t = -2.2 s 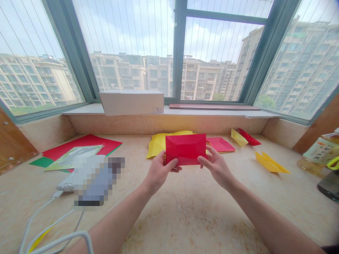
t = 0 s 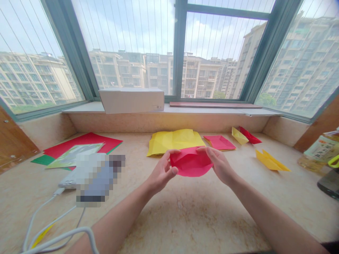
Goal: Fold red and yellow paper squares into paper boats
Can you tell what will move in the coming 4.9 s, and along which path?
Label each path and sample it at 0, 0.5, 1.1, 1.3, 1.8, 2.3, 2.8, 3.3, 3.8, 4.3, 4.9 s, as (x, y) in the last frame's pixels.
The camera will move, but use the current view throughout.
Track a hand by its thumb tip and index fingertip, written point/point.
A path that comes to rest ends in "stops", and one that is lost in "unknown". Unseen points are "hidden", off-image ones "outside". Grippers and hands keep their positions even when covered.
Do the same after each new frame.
red folded paper sheet: (191, 162) (195, 169) (197, 199) (196, 184) (189, 170) (185, 168) (187, 164) (191, 158) (190, 157) (192, 163) (195, 165)
left hand: (178, 169)/(181, 154) (183, 163)/(184, 170) (202, 184)/(204, 186) (195, 171)/(197, 169) (190, 165)/(191, 167) (182, 158)/(186, 164) (178, 156)/(176, 156) (181, 157)/(180, 155) (177, 160)/(180, 161) (192, 170)/(188, 169) (197, 176)/(195, 177)
right hand: (207, 149)/(197, 152) (214, 144)/(203, 156) (199, 159)/(195, 158) (203, 151)/(199, 144) (189, 164)/(187, 162) (187, 168)/(186, 165) (191, 166)/(190, 163) (203, 154)/(203, 147) (204, 154)/(207, 154) (204, 152)/(199, 144) (201, 151)/(194, 155)

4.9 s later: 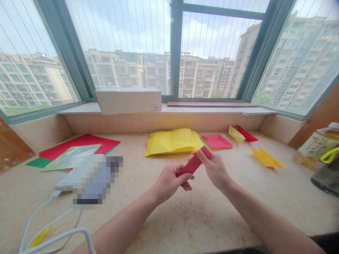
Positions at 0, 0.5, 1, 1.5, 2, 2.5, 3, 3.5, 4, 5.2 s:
red folded paper sheet: (193, 164) (193, 167) (193, 162) (187, 169) (189, 167) (193, 162) (187, 169) (181, 171) (188, 166) (186, 183)
left hand: (194, 175)/(193, 176) (194, 180)/(191, 182) (190, 172)/(188, 178) (194, 175)/(193, 177) (194, 179)/(193, 178) (193, 175)/(191, 184) (194, 176)/(192, 170) (190, 174)/(187, 164) (183, 163)/(185, 156) (184, 162)/(189, 166)
right hand: (199, 150)/(192, 154) (199, 150)/(193, 155) (208, 144)/(199, 151) (194, 155)/(193, 168) (197, 153)/(198, 166) (209, 144)/(207, 161) (190, 159)/(189, 168) (186, 165)/(183, 170) (192, 157)/(189, 158) (193, 167)/(185, 166)

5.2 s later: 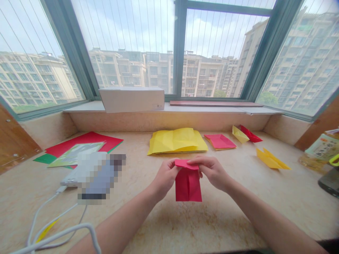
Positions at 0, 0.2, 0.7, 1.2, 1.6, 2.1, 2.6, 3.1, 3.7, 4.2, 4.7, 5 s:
red folded paper sheet: (188, 182) (189, 179) (191, 177) (192, 180) (188, 169) (191, 167) (188, 165) (192, 166) (189, 175) (188, 173) (182, 162) (188, 166)
left hand: (187, 161)/(191, 165) (180, 156)/(191, 163) (189, 164)/(191, 164) (195, 178)/(193, 180) (191, 167)/(191, 168) (190, 166)/(192, 163) (188, 164)/(186, 165) (191, 166)/(189, 166) (189, 164)/(187, 165) (189, 164)/(189, 159) (179, 154)/(178, 152) (187, 162)/(187, 164)
right hand: (196, 166)/(188, 165) (198, 165)/(190, 165) (194, 161)/(190, 155) (192, 163)/(191, 165) (188, 171)/(186, 165) (192, 167)/(191, 167) (194, 160)/(193, 150) (195, 161)/(193, 154) (192, 170)/(183, 165) (193, 166)/(184, 162) (190, 175)/(184, 161) (195, 161)/(195, 166)

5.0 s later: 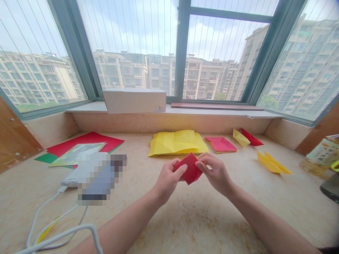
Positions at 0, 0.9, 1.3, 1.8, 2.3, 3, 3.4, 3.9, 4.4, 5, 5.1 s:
red folded paper sheet: (190, 168) (192, 175) (191, 177) (186, 169) (190, 168) (188, 166) (181, 168) (178, 164) (185, 166) (186, 164) (187, 169)
left hand: (189, 164)/(188, 166) (197, 183)/(197, 181) (199, 179)/(198, 182) (194, 170)/(193, 170) (187, 162)/(194, 167) (189, 168)/(193, 176) (184, 163)/(190, 175) (184, 162)/(192, 175) (192, 169)/(192, 170) (188, 164)/(191, 169) (190, 167)/(193, 176)
right hand: (196, 163)/(197, 168) (196, 164)/(195, 157) (196, 166)/(191, 164) (189, 168)/(186, 164) (192, 165)/(187, 163) (189, 169)/(186, 163) (187, 172)/(181, 161) (184, 176)/(175, 164) (188, 169)/(186, 169) (192, 162)/(190, 168) (190, 166)/(190, 172)

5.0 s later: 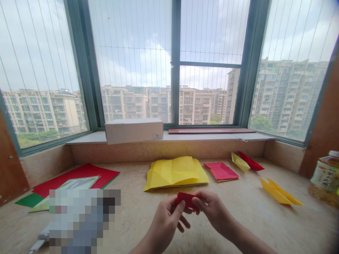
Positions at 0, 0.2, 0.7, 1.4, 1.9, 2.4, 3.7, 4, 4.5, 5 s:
red folded paper sheet: (186, 200) (187, 206) (188, 205) (186, 200) (187, 201) (178, 204) (190, 209) (191, 198) (181, 196) (182, 212)
left hand: (187, 200)/(192, 207) (190, 204)/(195, 216) (185, 198)/(194, 217) (187, 201)/(188, 217) (192, 210)/(191, 214) (187, 203)/(184, 206) (188, 204)/(187, 208) (184, 206)/(183, 197) (168, 188)/(170, 183) (170, 197)/(178, 200)
right hand: (191, 198)/(191, 206) (190, 202)/(191, 210) (193, 198)/(191, 215) (192, 198)/(189, 211) (192, 200)/(194, 219) (187, 213)/(184, 197) (196, 195)/(190, 192) (202, 187)/(198, 181) (196, 202)/(194, 179) (193, 213)/(187, 212)

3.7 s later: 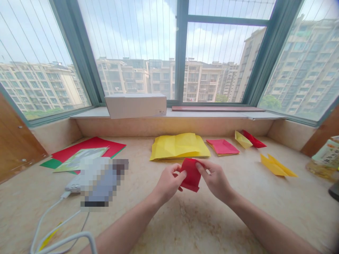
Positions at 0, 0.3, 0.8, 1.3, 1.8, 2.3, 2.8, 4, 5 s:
red folded paper sheet: (190, 174) (192, 166) (182, 164) (183, 176) (184, 183) (188, 182) (188, 184) (184, 176) (190, 187)
left hand: (188, 170)/(188, 173) (185, 172)/(184, 165) (170, 157)/(172, 153) (172, 165)/(180, 167) (178, 176)/(183, 173) (183, 179)/(183, 182) (181, 176)/(187, 171) (178, 166)/(178, 174) (188, 176)/(188, 185)
right hand: (197, 163)/(191, 161) (203, 157)/(200, 152) (196, 169)/(195, 151) (193, 177)/(187, 176) (190, 180)/(188, 183) (193, 169)/(193, 175) (194, 172)/(192, 174) (198, 176)/(184, 170) (193, 175)/(191, 176)

